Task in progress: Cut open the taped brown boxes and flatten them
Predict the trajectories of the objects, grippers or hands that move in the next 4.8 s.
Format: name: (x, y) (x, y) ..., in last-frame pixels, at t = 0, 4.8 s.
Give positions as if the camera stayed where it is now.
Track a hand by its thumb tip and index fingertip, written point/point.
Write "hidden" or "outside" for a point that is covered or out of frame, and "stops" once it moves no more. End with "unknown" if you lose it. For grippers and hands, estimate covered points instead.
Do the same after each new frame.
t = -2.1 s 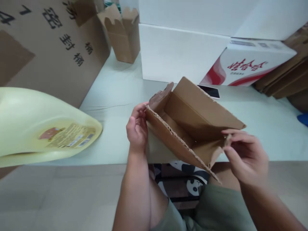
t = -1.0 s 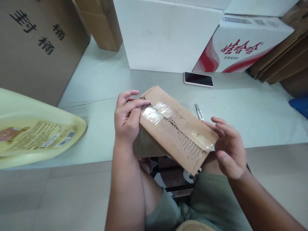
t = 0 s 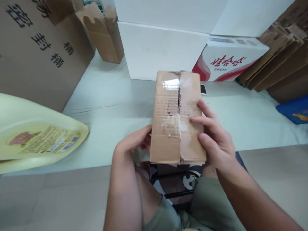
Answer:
right hand: (194, 135)/(187, 122) (184, 136)/(183, 127)

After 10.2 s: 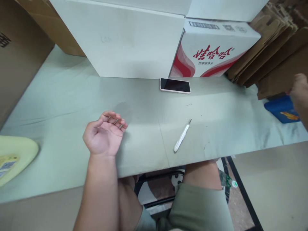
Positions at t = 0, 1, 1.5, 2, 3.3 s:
taped brown cardboard box with notched flaps: (55, 29) (55, 29) (55, 29) (53, 28) (136, 155)
left hand: (104, 119)/(111, 117) (70, 135)/(67, 135) (59, 132)/(65, 134) (53, 134)/(68, 129) (70, 140)/(89, 135)
right hand: (288, 81)/(304, 74) (205, 76)/(203, 74) (34, 40)/(18, 29) (51, 31)/(56, 30) (160, 167)/(195, 144)

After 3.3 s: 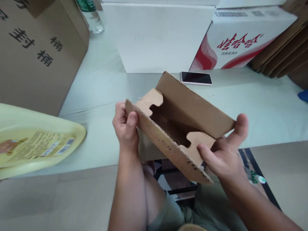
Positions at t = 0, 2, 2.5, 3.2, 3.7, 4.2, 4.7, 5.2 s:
taped brown cardboard box with notched flaps: (177, 128) (166, 122) (162, 125) (162, 124) (165, 123) stops
white utility knife: (207, 124) (207, 124) (207, 124) (207, 126) (230, 145) (231, 169) (233, 218) (223, 215)
left hand: (132, 110)/(136, 112) (139, 110)/(145, 116) (146, 115)/(141, 97) (144, 113)/(140, 100) (148, 113)/(145, 104) (150, 113)/(145, 103) (174, 144)/(166, 117) (171, 141)/(166, 117)
right hand: (195, 143)/(239, 114) (175, 135)/(171, 116) (172, 135)/(167, 127) (201, 129)/(203, 122) (231, 144)/(224, 135) unknown

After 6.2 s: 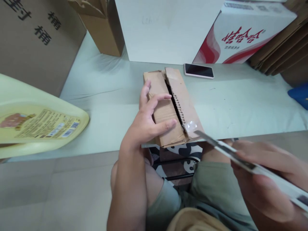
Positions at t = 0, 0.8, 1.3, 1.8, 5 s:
taped brown cardboard box with notched flaps: (172, 108) (167, 107) (171, 100) (168, 100) (207, 154)
white utility knife: (255, 170) (215, 113) (215, 113) (215, 113) hidden
left hand: (179, 124)/(170, 101) (151, 97)/(150, 93) (152, 105)/(151, 105) (139, 103)/(144, 106) (180, 122)/(181, 120)
right hand: (243, 163)/(229, 153) (188, 137)/(183, 130) (195, 133)/(199, 115) (191, 127)/(198, 107) (229, 117)/(225, 120)

